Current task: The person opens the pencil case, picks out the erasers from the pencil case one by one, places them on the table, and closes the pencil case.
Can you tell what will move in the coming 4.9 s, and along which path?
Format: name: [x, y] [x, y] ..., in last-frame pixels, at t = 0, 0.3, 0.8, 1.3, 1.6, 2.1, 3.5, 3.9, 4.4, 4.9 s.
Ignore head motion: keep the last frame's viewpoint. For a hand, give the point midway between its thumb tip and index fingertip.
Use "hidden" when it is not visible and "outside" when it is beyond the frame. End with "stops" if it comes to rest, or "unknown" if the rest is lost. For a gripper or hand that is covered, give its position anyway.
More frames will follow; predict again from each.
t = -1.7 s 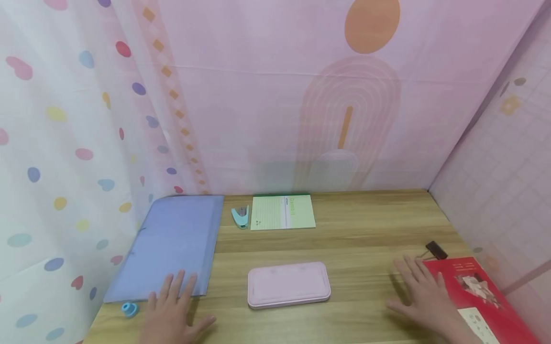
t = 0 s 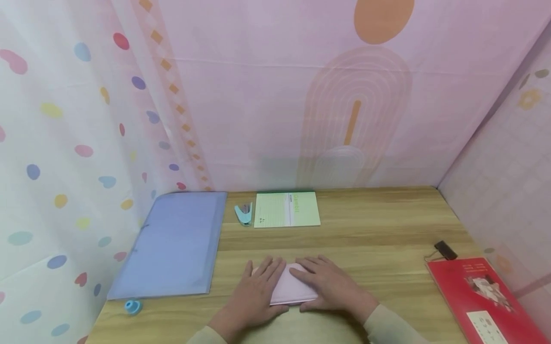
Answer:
pink pencil case: [292, 285] [291, 284] [291, 284] [291, 284] [292, 285] [292, 281] [290, 276] [283, 276] stops
left hand: [275, 281] [275, 282] [274, 282] [242, 285] [244, 288] [252, 285] [250, 286] [243, 287] stops
right hand: [281, 286] [282, 288] [282, 288] [298, 281] [300, 267] [297, 250] [264, 272] [254, 274] stops

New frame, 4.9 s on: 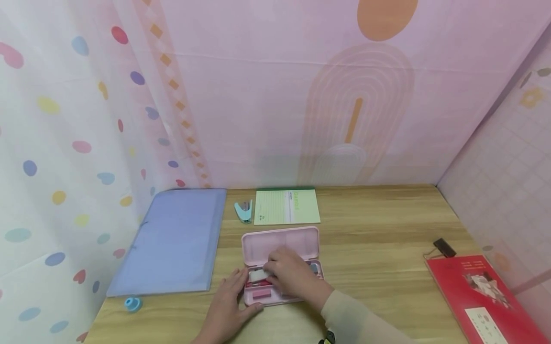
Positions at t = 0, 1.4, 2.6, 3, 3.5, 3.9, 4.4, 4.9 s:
large white eraser: [261, 275] [359, 237] stops
blue eraser: [313, 269] [313, 269] [313, 269] [313, 269] [307, 269] [312, 265] [340, 255] [341, 254]
right hand: [253, 274] [348, 235] [323, 249] [297, 270] [296, 270] [302, 265] [328, 253] [327, 253]

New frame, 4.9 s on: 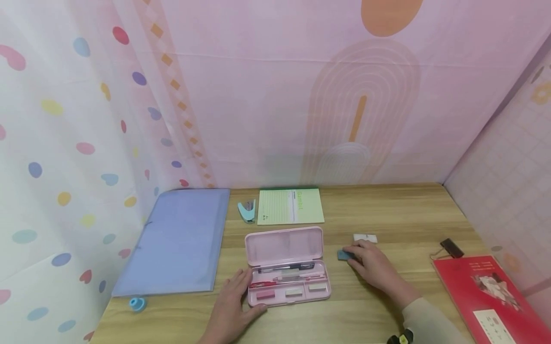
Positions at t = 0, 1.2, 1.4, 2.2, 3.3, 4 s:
gray eraser: [290, 274] [289, 275] [289, 274] [316, 267] [370, 258] [370, 258]
right hand: [331, 254] [276, 273] [276, 273] [306, 266] [356, 256] [357, 259]

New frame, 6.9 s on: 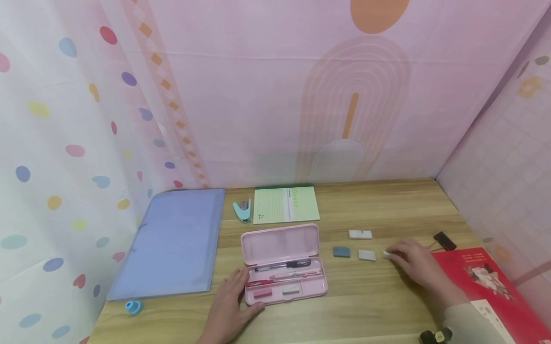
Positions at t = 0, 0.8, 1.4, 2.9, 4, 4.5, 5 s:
small off-white eraser: [290, 289] [290, 289] [290, 289] [291, 290] [354, 277] stops
right hand: [373, 253] [371, 251] [360, 246] [279, 287] [340, 275] stops

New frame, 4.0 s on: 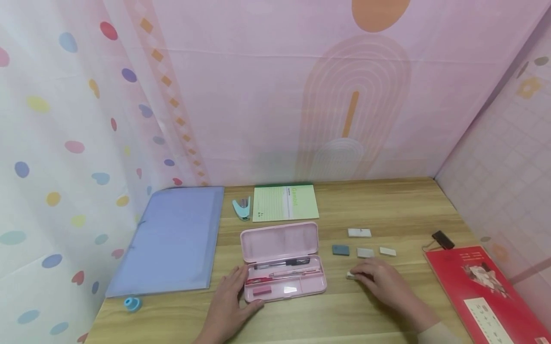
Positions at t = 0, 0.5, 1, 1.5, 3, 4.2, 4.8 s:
pink eraser: [262, 290] [262, 290] [262, 290] [262, 290] [272, 288] [384, 272] [384, 269]
right hand: [339, 273] [336, 272] [336, 271] [311, 272] [264, 285] [371, 269] [367, 268]

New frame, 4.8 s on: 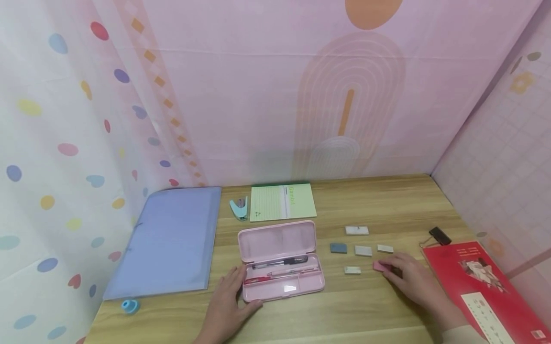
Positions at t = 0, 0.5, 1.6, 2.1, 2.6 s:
left hand: [243, 281] [233, 268] [237, 253] [253, 282] [262, 292]
right hand: [365, 266] [337, 248] [298, 240] [296, 271] [284, 270]

